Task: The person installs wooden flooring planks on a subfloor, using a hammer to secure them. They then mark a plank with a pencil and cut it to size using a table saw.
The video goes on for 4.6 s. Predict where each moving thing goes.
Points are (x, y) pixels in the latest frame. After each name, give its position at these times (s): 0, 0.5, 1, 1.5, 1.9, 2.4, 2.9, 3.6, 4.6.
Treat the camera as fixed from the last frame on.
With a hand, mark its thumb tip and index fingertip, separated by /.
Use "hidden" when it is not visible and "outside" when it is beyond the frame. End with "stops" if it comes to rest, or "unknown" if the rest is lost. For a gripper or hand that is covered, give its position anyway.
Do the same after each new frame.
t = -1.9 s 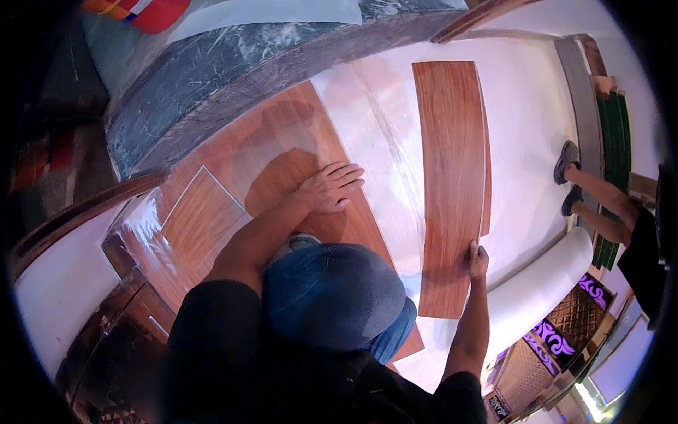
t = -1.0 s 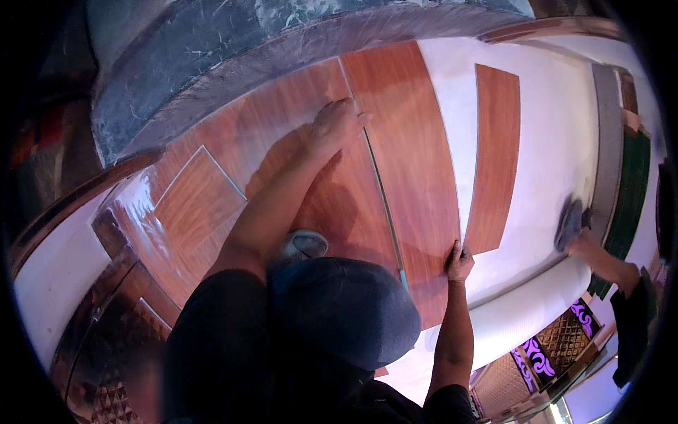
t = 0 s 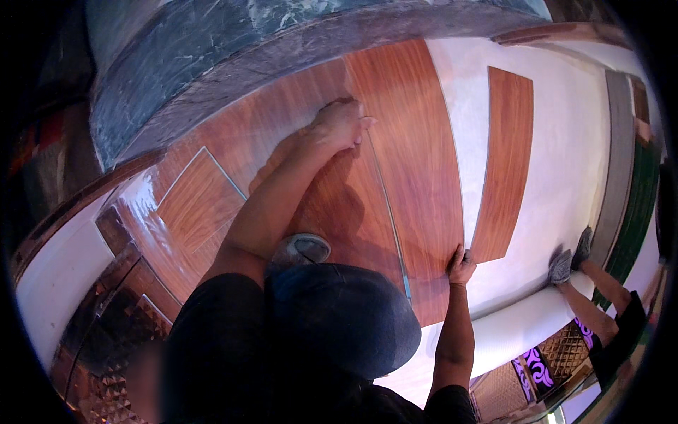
long wooden flooring plank: (417, 173) (418, 173) (409, 205) (413, 203) (412, 210) (401, 178) stops
medium wooden flooring plank: (510, 162) (510, 162) (510, 162) (510, 162) (510, 162) (505, 163) (513, 165) (465, 138) (462, 141)
left hand: (374, 122)/(357, 126) (389, 120)/(384, 115) (448, 154)/(445, 150) (448, 127)/(454, 125) (444, 126)/(445, 123) (407, 105)/(416, 79) (411, 115)/(418, 91) stops
right hand: (460, 245)/(459, 256) (458, 247)/(459, 258) (453, 256)/(456, 260) (452, 276)/(458, 273) (452, 269)/(458, 268) (496, 203)/(512, 207) (527, 201)/(526, 213) (501, 171)/(503, 170) (503, 167)/(507, 167)

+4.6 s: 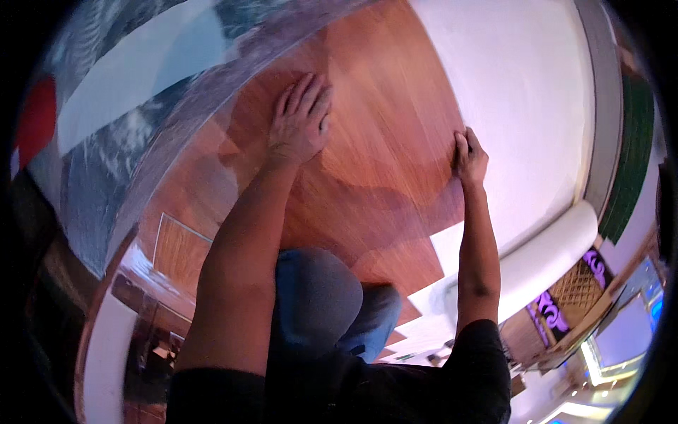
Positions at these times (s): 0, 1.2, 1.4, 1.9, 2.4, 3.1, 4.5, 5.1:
short wooden flooring plank: (181, 254) (181, 254) (181, 254) (181, 254) (181, 254) (219, 249) (444, 50) (447, 48)
left hand: (325, 118)/(327, 90) (322, 118)/(327, 87) (322, 119)/(327, 88) (325, 119)/(327, 87) (238, 188)/(234, 172) (205, 237)/(197, 237) (395, 75)/(393, 43) (392, 73)/(391, 43)
right hand: (456, 132)/(464, 127) (452, 134)/(460, 127) (441, 126)/(457, 121) (372, 101)/(404, 80) (351, 264)/(364, 249) (304, 264)/(309, 248) (479, 56)/(489, 56) (482, 59)/(494, 58)

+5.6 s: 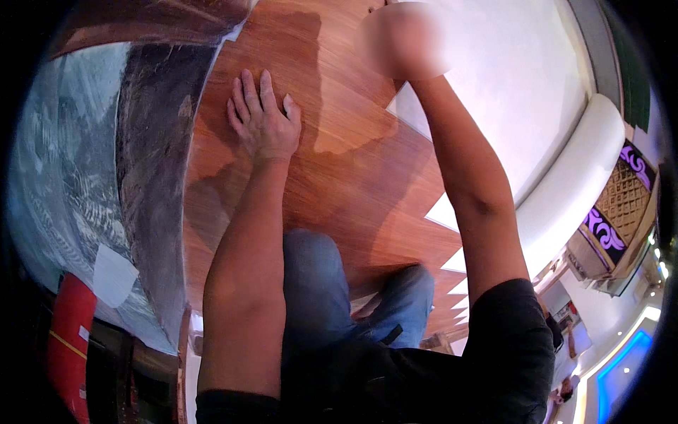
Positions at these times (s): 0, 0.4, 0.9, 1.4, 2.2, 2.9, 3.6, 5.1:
short wooden flooring plank: (339, 37) (325, 27) (318, 45) stops
red pencil: hidden hidden hidden hidden hidden hidden (475, 310) (431, 311)
left hand: (289, 96)/(268, 70) (293, 101)/(271, 74) (289, 103)/(271, 77) (250, 77)/(232, 55) (357, 239)/(355, 218) (469, 290)/(473, 284) (480, 278)/(487, 275) (495, 318)/(501, 317)
right hand: (389, 22)/(388, 8) (368, 25)/(380, 18) (347, 78)/(366, 47) (449, 330)/(455, 323) (338, 296)/(335, 291) (427, 308)/(425, 309) (432, 309)/(433, 314) (424, 306)/(426, 307)

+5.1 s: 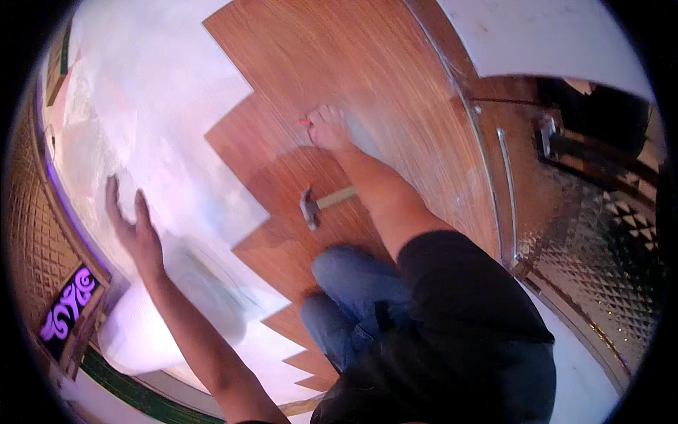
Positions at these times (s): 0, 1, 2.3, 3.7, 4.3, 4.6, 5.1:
red pencil: (305, 123) hidden (313, 380) (334, 385) stops
left hand: (138, 192)/(115, 177) outside (328, 368)/(333, 370) stops
right hand: (313, 125)/(311, 118) (395, 241)/(387, 226) (313, 380)/(313, 379) (336, 380)/(337, 381) stops

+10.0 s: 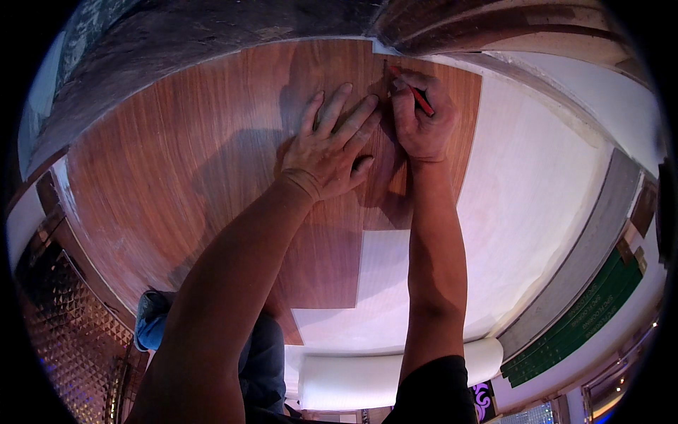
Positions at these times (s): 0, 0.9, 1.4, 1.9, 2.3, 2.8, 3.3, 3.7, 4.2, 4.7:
red pencil: (414, 92) (420, 94) (425, 99) (435, 100) (437, 96) (435, 91) (456, 99) (448, 98) stops
right hand: (400, 87)/(402, 78) (407, 88)/(408, 76) (414, 88)/(414, 80) (425, 89)/(423, 83) (431, 84)/(429, 79) (429, 82)/(429, 78) (440, 84)/(445, 84) (431, 87)/(440, 83) stops

